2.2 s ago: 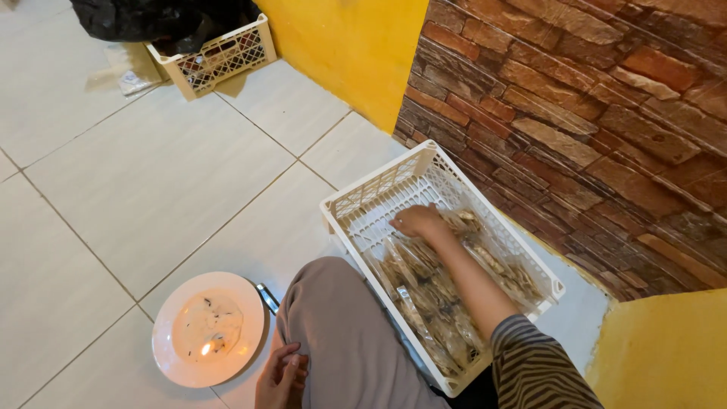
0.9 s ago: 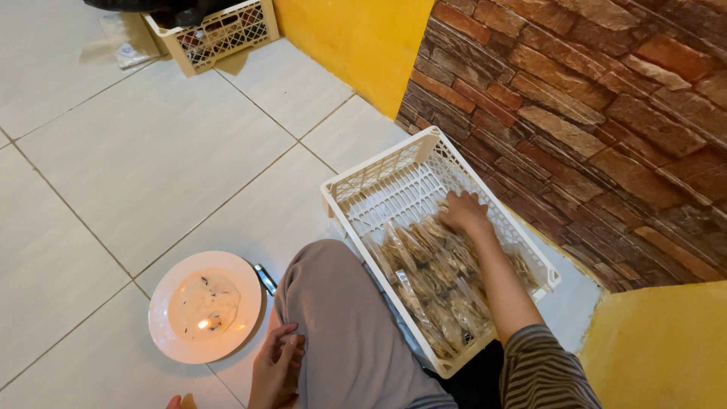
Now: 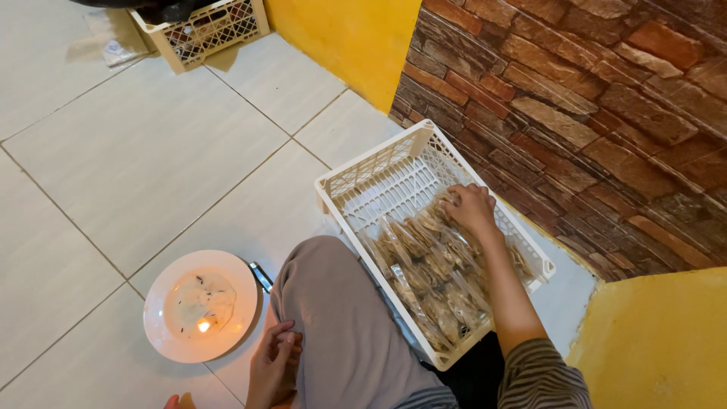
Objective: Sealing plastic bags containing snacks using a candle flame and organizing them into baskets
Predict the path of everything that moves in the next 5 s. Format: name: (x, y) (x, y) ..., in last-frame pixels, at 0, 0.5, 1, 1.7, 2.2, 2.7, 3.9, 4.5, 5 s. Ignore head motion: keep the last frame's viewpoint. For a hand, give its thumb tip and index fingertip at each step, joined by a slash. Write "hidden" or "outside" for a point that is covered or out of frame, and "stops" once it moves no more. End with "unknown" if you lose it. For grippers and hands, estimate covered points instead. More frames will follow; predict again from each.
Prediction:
clear plastic bag of round crackers: (448, 206) (445, 205) (442, 205) (439, 229) hidden hidden hidden hidden hidden
left hand: (291, 335)/(293, 325) (291, 335)/(293, 324) (290, 333)/(292, 323) outside outside outside outside outside outside
right hand: (444, 204)/(448, 193) (440, 201)/(452, 200) (438, 197)/(448, 187) (298, 266)/(295, 251) outside outside outside outside outside

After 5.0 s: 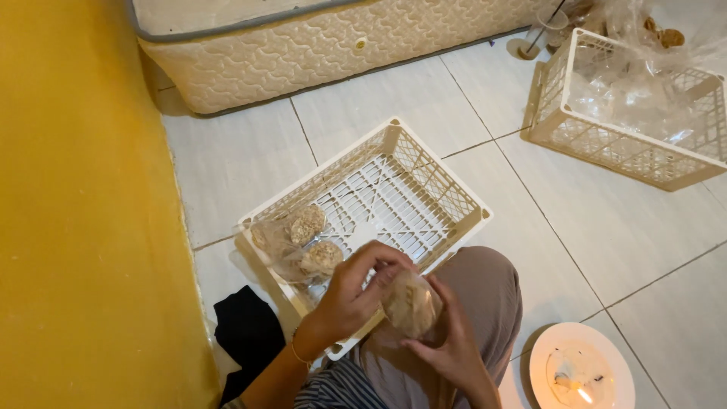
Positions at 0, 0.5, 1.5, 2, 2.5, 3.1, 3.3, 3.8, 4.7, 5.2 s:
clear plastic bag of round crackers: (410, 302) (444, 332) (472, 343) (532, 367) (604, 408) outside outside outside (566, 372) (568, 371)
left hand: (397, 270)/(407, 267) (436, 319)/(427, 252) (467, 348)/(457, 299) (525, 389)/(522, 330) outside/(602, 376) outside/(600, 396) outside/(594, 396) outside/(569, 380) (520, 396)/(526, 345) (531, 395)/(543, 338)
right hand: (401, 340)/(431, 278) (417, 362)/(427, 351) (439, 363)/(451, 335) (476, 375)/(495, 349) (534, 395)/(537, 385) outside outside outside/(603, 407) (524, 387)/(551, 357) (541, 385)/(556, 356)

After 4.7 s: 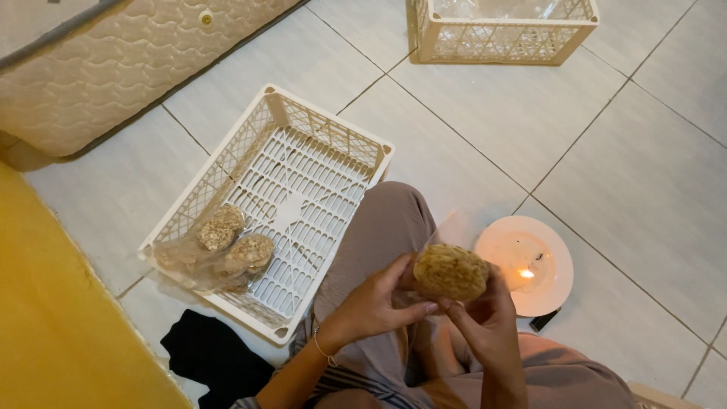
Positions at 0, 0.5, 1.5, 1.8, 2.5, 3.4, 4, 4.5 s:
clear plastic bag of round crackers: (450, 273) (447, 272) (512, 301) (501, 312) (489, 311) (488, 311) (492, 309) (482, 305)
left hand: (435, 309)/(434, 260) (444, 304)/(442, 248) (507, 292)/(507, 288) (507, 299)/(503, 293) (490, 287)/(488, 287) (481, 280)/(480, 278) (483, 280)/(484, 268) (483, 274)/(484, 264)
right hand: (447, 298)/(465, 261) (457, 291)/(467, 259) (546, 306)/(537, 298) (545, 316)/(540, 309) (535, 317)/(529, 313) (527, 318)/(551, 307) (525, 318)/(535, 308) (482, 312)/(497, 297)

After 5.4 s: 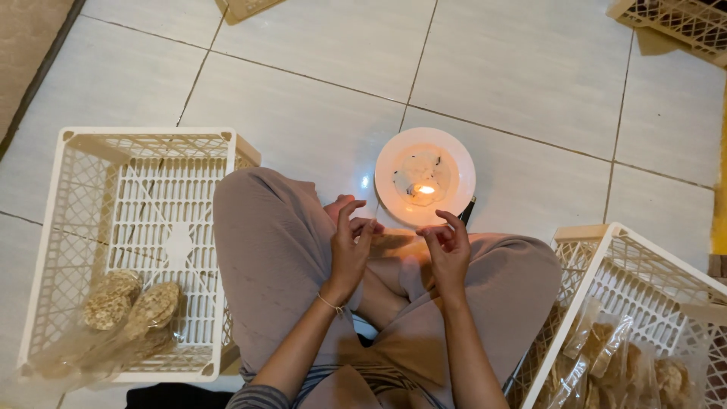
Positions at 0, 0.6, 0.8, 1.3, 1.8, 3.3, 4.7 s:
clear plastic bag of round crackers: (396, 240) (395, 243) (393, 243) (377, 237) (373, 240) (363, 252) (399, 243)
left hand: (372, 222)/(363, 202) (374, 218)/(374, 214) (371, 216)/(374, 215) (350, 221)/(353, 216) (362, 234)/(362, 221) (344, 246)/(350, 242) (394, 235)/(390, 236)
right hand: (426, 228)/(440, 209) (419, 232)/(423, 219) (418, 234)/(423, 217) (406, 233)/(409, 219) (406, 233)/(405, 229) (388, 245)/(387, 239) (413, 233)/(411, 227)

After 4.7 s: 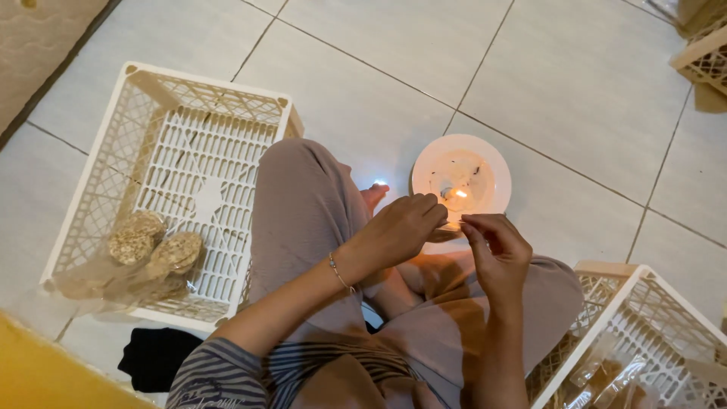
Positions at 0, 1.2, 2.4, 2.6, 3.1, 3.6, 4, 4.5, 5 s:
left hand: (439, 223)/(434, 223) (440, 215)/(430, 223) (439, 222)/(433, 220) (431, 224)/(435, 220) (437, 220)/(435, 222) (442, 217)/(439, 222) (442, 215)/(437, 222) (448, 204)/(448, 195) (436, 195)/(435, 195)
right hand: (465, 223)/(464, 216) (468, 221)/(465, 215) (454, 219)/(454, 216) (455, 221)/(457, 216) (459, 225)/(459, 221) (465, 227)/(456, 225) (465, 225)/(458, 225) (477, 220)/(471, 221) (483, 219)/(476, 220)

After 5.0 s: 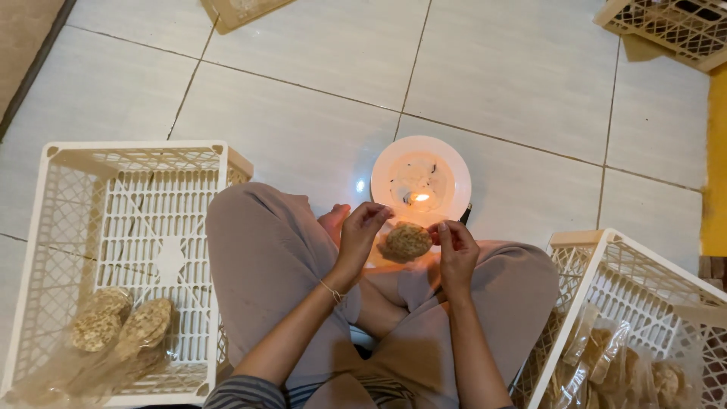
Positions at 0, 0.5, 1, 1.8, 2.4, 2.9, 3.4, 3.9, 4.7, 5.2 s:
clear plastic bag of round crackers: (406, 241) (400, 241) (398, 232) (398, 241) (403, 241) (397, 242) (393, 238) (391, 235) (396, 235) (397, 234)
left hand: (389, 210)/(390, 209) (378, 205)/(383, 211) (376, 205)/(380, 209) (377, 198)/(382, 207) (384, 201)/(389, 211) (375, 203)/(378, 213) (366, 201)/(369, 211) (365, 201)/(368, 209) (368, 198)/(372, 208) (372, 198)/(376, 207)
right hand: (442, 222)/(436, 225) (436, 219)/(431, 220) (435, 217)/(433, 215) (433, 216)/(430, 217) (439, 217)/(436, 218) (427, 217)/(425, 219) (417, 208)/(415, 211) (416, 204)/(414, 206) (420, 205)/(417, 207) (422, 205)/(419, 207)

